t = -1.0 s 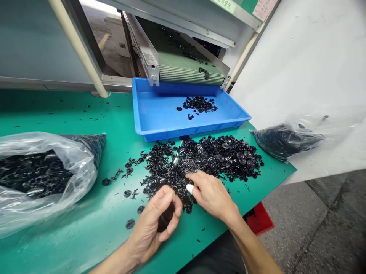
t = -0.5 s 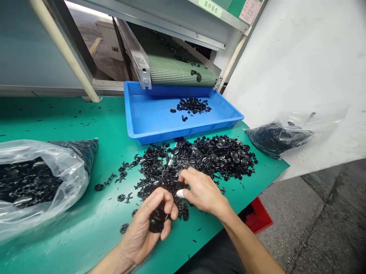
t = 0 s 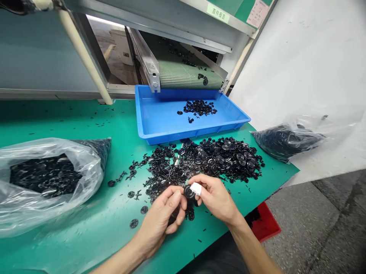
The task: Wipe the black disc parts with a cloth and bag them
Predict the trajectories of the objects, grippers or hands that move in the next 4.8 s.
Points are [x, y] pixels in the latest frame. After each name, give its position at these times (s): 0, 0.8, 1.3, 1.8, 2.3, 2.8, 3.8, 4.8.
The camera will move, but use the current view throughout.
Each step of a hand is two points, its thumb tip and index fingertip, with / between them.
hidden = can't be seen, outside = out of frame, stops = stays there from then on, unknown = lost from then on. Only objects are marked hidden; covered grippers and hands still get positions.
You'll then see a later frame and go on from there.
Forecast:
stack of black discs: [173, 214] [176, 223] [176, 226] [168, 215] [170, 216] [172, 215] [173, 218] [172, 231]
black plastic disc: [189, 192] [187, 206] [186, 210] [176, 205] hidden hidden hidden hidden
black plastic disc: hidden hidden hidden hidden [190, 175] [181, 197] [181, 200] [189, 215]
left hand: [182, 189]/[186, 195] [185, 198]/[185, 210] [187, 202]/[181, 218] [176, 191]/[182, 198] [180, 190]/[184, 197] [180, 188]/[181, 201] [175, 184]/[182, 213] [191, 200]/[188, 221]
right hand: [197, 189]/[187, 187] [194, 213]/[181, 197] [191, 205]/[181, 207] [193, 178]/[189, 181] [201, 177]/[190, 182] [196, 196]/[181, 188] [188, 197]/[185, 197] [191, 205]/[187, 208]

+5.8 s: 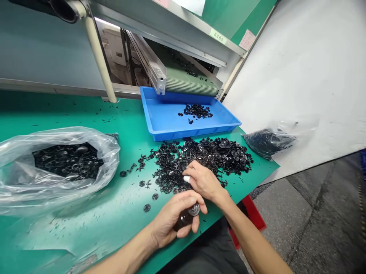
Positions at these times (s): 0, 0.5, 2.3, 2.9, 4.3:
stack of black discs: [184, 218] [184, 211] hidden [233, 208] [200, 185]
black plastic disc: hidden hidden [212, 157] [221, 159] [204, 175]
left hand: [200, 197]/[204, 208] [196, 192]/[194, 205] unknown
right hand: [191, 177]/[183, 177] [189, 178]/[186, 181] [220, 165]/[210, 160] [219, 164]/[220, 165] [217, 174]/[206, 169]

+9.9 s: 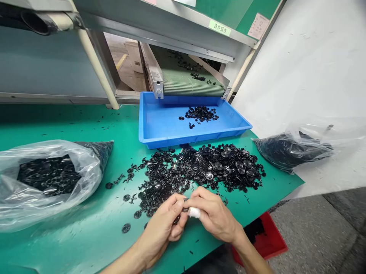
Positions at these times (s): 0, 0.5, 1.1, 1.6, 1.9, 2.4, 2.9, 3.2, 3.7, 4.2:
handful of black discs: [176, 219] [178, 217] [181, 215] [190, 208] [191, 211] [189, 206] [186, 206] [184, 206] [181, 206] [187, 203]
black plastic disc: hidden hidden hidden hidden [200, 193] [204, 201] [206, 211] [200, 208] hidden hidden
black plastic disc: hidden hidden hidden hidden [198, 188] [198, 188] [198, 188] [198, 188] [194, 190] [202, 195]
left hand: [186, 196]/[187, 208] [192, 206]/[191, 212] [187, 193]/[183, 212] [198, 189]/[202, 195] [201, 189]/[201, 204] [206, 198]/[203, 204] [206, 206]/[205, 219] [201, 201]/[202, 214] [184, 186]/[186, 198] [201, 196]/[200, 204]
right hand: [195, 208]/[183, 211] [194, 210]/[188, 208] [216, 180]/[211, 181] [219, 182]/[207, 184] [211, 194]/[199, 197] [211, 200]/[203, 194] [215, 216]/[207, 210] [206, 200]/[201, 201] [202, 192]/[192, 192] [204, 198]/[199, 192]

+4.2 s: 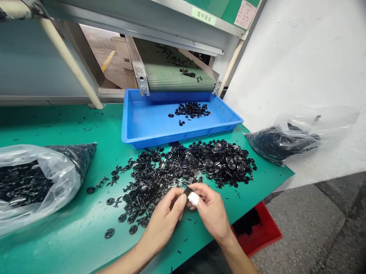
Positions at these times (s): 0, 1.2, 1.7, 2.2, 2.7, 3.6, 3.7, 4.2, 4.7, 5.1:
handful of black discs: [173, 203] hidden [171, 205] [178, 204] [180, 205] [172, 211] [172, 212] [174, 201] hidden hidden
black plastic disc: [188, 195] [188, 197] [182, 201] hidden hidden hidden hidden hidden hidden hidden
black plastic disc: hidden hidden hidden [191, 200] [193, 210] [178, 202] hidden hidden hidden hidden
black plastic disc: hidden hidden hidden hidden hidden hidden hidden [188, 193] [192, 209] [189, 205]
left hand: [187, 195]/[187, 203] [188, 194]/[186, 192] [179, 184]/[180, 194] [194, 196]/[193, 199] [193, 196]/[191, 202] [177, 185]/[183, 197] [180, 187]/[184, 197] [186, 191]/[187, 198] [191, 199]/[188, 211] [187, 195]/[187, 207]
right hand: [192, 197]/[187, 191] [195, 194]/[186, 194] [216, 163]/[209, 161] [196, 198]/[194, 200] [199, 213]/[192, 209] [190, 165]/[185, 167] [193, 163]/[184, 163] [195, 194]/[187, 188] [200, 209]/[195, 209] [190, 197]/[188, 195]

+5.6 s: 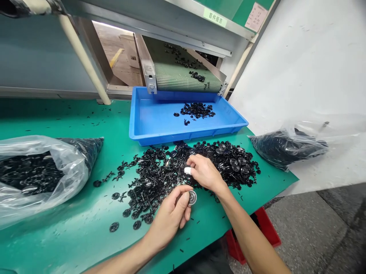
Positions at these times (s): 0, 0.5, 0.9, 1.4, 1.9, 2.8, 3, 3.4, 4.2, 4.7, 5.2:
handful of black discs: hidden hidden [178, 200] [177, 201] [182, 204] [186, 218] [188, 218] [181, 205] [179, 206] [176, 197] hidden
black plastic disc: hidden [194, 182] [191, 199] [189, 199] [188, 198] hidden hidden hidden hidden hidden hidden
black plastic disc: hidden hidden hidden hidden hidden [195, 198] [193, 203] [188, 190] hidden hidden hidden
black plastic disc: hidden hidden hidden hidden hidden hidden hidden hidden [191, 191] [191, 195] [193, 204]
left hand: [191, 192]/[193, 191] [189, 190]/[192, 195] [192, 192]/[191, 202] [189, 191]/[189, 199] [187, 188]/[190, 190] [195, 191]/[194, 203] [194, 193]/[193, 206] [187, 185]/[189, 186] [188, 182]/[185, 192] [189, 188]/[186, 199] [194, 195]/[191, 207]
right hand: [192, 168]/[187, 168] [199, 182]/[191, 178] [199, 205]/[188, 190] [196, 193]/[187, 192] [201, 174]/[196, 173] [201, 200]/[191, 193] [199, 198]/[190, 201] [201, 174]/[190, 167] [205, 193]/[193, 198] [203, 198]/[190, 194] [193, 198]/[194, 196]

